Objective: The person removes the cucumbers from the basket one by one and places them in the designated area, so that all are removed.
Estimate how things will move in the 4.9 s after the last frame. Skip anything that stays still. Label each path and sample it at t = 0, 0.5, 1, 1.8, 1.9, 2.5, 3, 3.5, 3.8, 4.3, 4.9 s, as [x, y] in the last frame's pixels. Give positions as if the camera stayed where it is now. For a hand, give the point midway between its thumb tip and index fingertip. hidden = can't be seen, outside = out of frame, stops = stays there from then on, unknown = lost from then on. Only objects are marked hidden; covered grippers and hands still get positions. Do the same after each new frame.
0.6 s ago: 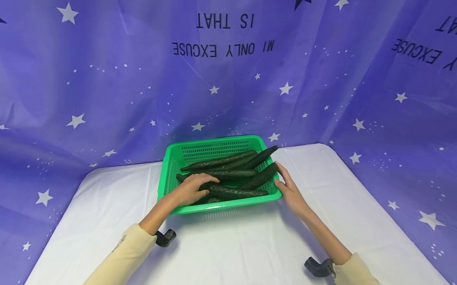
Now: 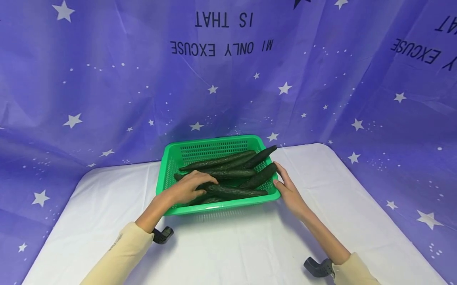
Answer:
dark green cucumber: [219, 191] [208, 181] [186, 174] [133, 179] [129, 184] [118, 207] [118, 210] [116, 214] stops
left hand: [211, 189] [204, 181] [184, 175] [131, 179] [127, 183] [117, 200] [117, 202] [118, 205] [115, 203] [131, 169] [188, 155]

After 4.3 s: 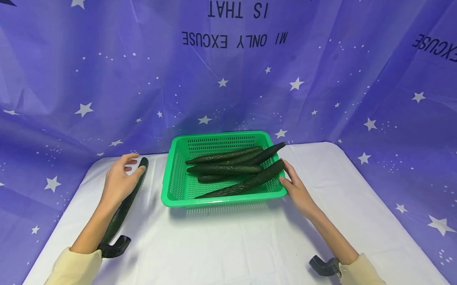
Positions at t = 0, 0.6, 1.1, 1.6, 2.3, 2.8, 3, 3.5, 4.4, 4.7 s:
dark green cucumber: [225, 169] [225, 169] [225, 169] [225, 169] [226, 170] [225, 170] [223, 163] [212, 144] [152, 152] [129, 167]
left hand: [139, 161] [196, 149] [218, 152] [229, 162] [230, 168] [229, 167] [228, 160] [216, 139] [157, 142] [136, 154]

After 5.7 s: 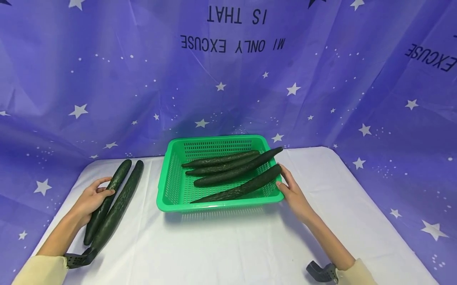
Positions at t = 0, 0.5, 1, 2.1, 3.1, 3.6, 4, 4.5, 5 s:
dark green cucumber: [240, 190] [240, 190] [240, 190] [240, 190] [241, 190] [240, 188] [235, 178] [221, 149] [175, 134]
left hand: [109, 184] [112, 189] [110, 175] [214, 176] [245, 187] [243, 186] [237, 175] [221, 144] [173, 129]

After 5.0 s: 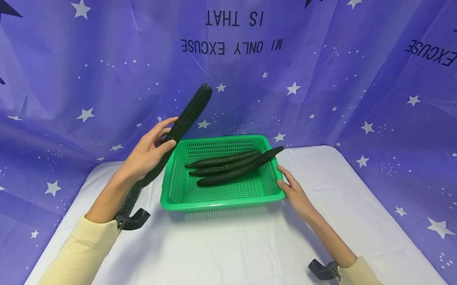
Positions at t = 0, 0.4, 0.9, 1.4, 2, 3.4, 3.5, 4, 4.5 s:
dark green cucumber: [176, 135] [133, 154] [101, 184] [96, 201] [100, 206] [108, 204] stops
left hand: [174, 130] [134, 143] [106, 166] [100, 185] [105, 189] [149, 152] [158, 149] [193, 144] [225, 151]

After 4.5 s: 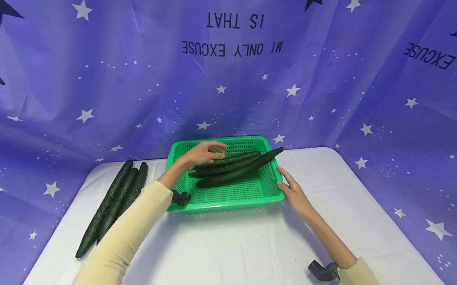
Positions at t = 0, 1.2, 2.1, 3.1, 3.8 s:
long dark green cucumber: [242, 171] [242, 171] [244, 169] [192, 128] [110, 164]
left hand: [225, 152] [253, 166] [254, 165] [197, 111] [117, 137]

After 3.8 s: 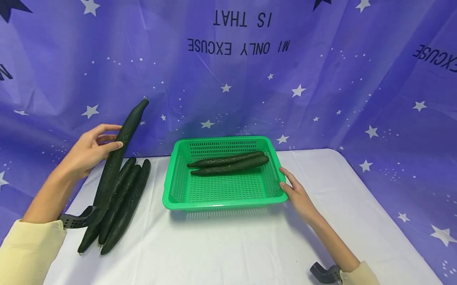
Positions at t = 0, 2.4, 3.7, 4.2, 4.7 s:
long dark green cucumber: [114, 161] [90, 207] [84, 213] stops
left hand: [121, 134] [95, 182] [186, 140] [231, 149] [244, 162]

